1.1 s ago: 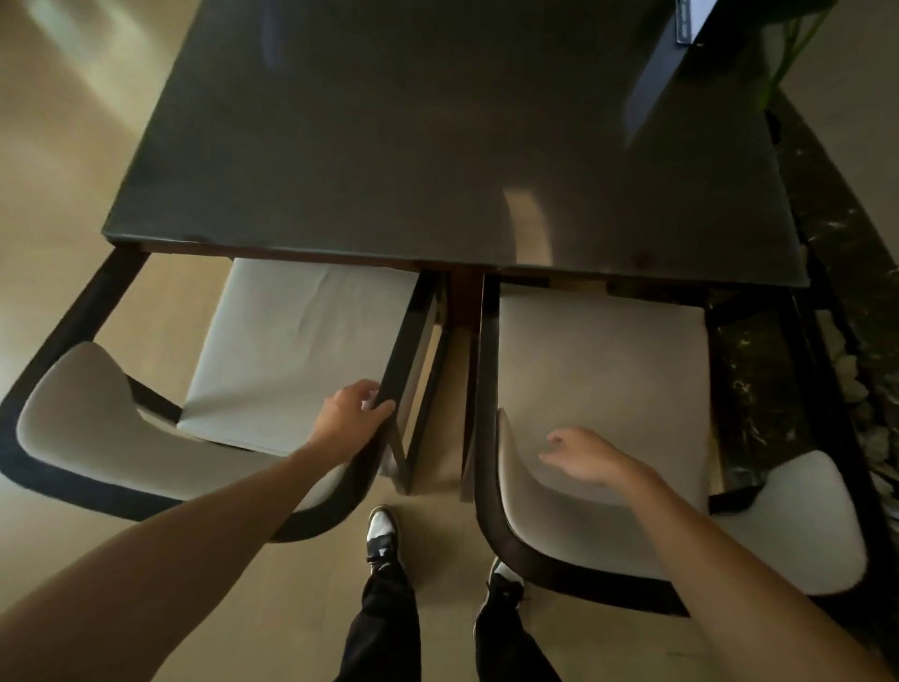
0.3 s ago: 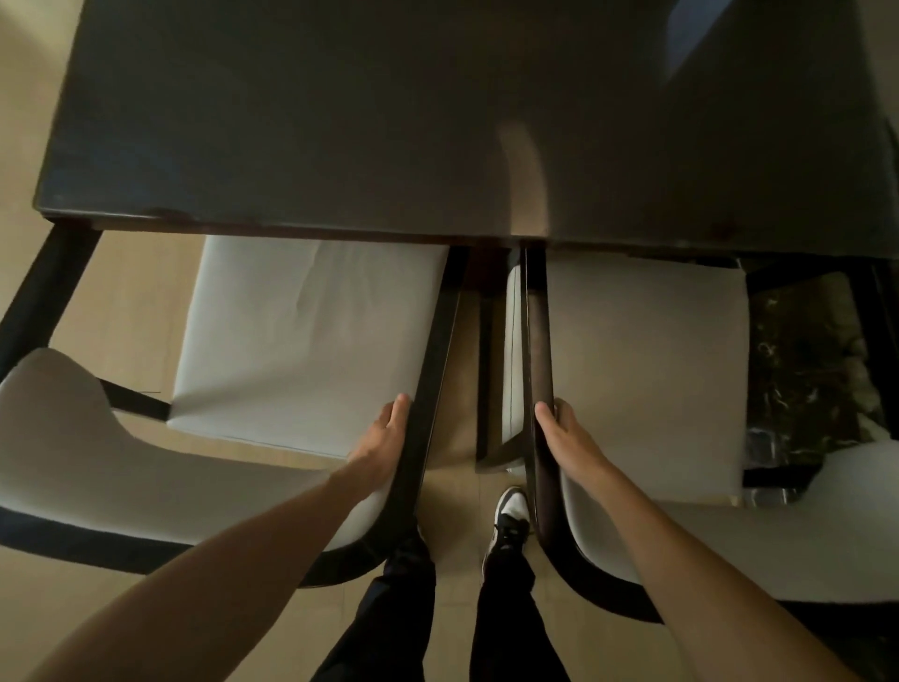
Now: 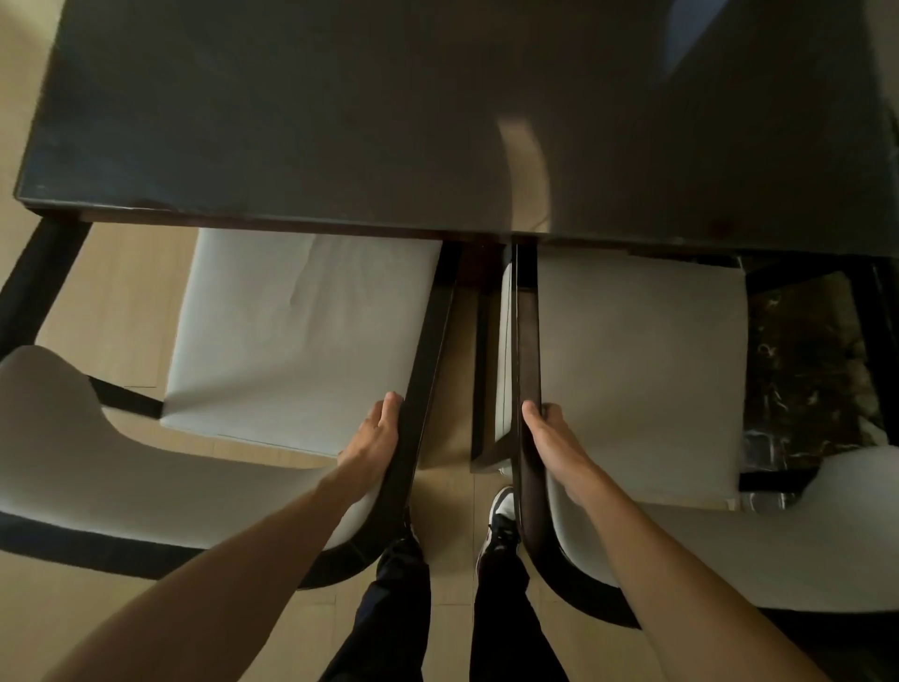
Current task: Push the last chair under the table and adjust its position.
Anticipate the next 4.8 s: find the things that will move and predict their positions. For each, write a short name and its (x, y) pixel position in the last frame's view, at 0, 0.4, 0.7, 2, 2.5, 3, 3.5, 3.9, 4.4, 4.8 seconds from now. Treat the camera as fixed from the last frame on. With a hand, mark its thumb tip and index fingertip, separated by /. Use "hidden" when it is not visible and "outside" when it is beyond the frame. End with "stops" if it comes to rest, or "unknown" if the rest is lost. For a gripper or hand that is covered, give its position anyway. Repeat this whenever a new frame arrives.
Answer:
dark wooden armchair with white cushions: (274, 382) (302, 394) (317, 409) (318, 405) (320, 405) (320, 405) (319, 400) (303, 385) stops
dark wooden armchair with white cushions: (657, 415) (659, 413) (663, 415) (632, 396) (636, 400) (628, 433) stops
left hand: (394, 387)/(404, 405) (437, 400)/(436, 405) (462, 403)/(459, 404) (475, 320)/(465, 284) (423, 425)/(403, 375) (321, 550)/(308, 475) (264, 634)/(305, 534) (233, 612)/(277, 516) stops
right hand: (527, 400)/(530, 414) (522, 400)/(529, 410) (522, 401)/(528, 411) (504, 311)/(511, 283) (474, 345)/(496, 304) (369, 472)/(407, 406) (355, 620)/(338, 526) (327, 603)/(306, 515) (322, 606)/(305, 518) (308, 607)/(326, 502)

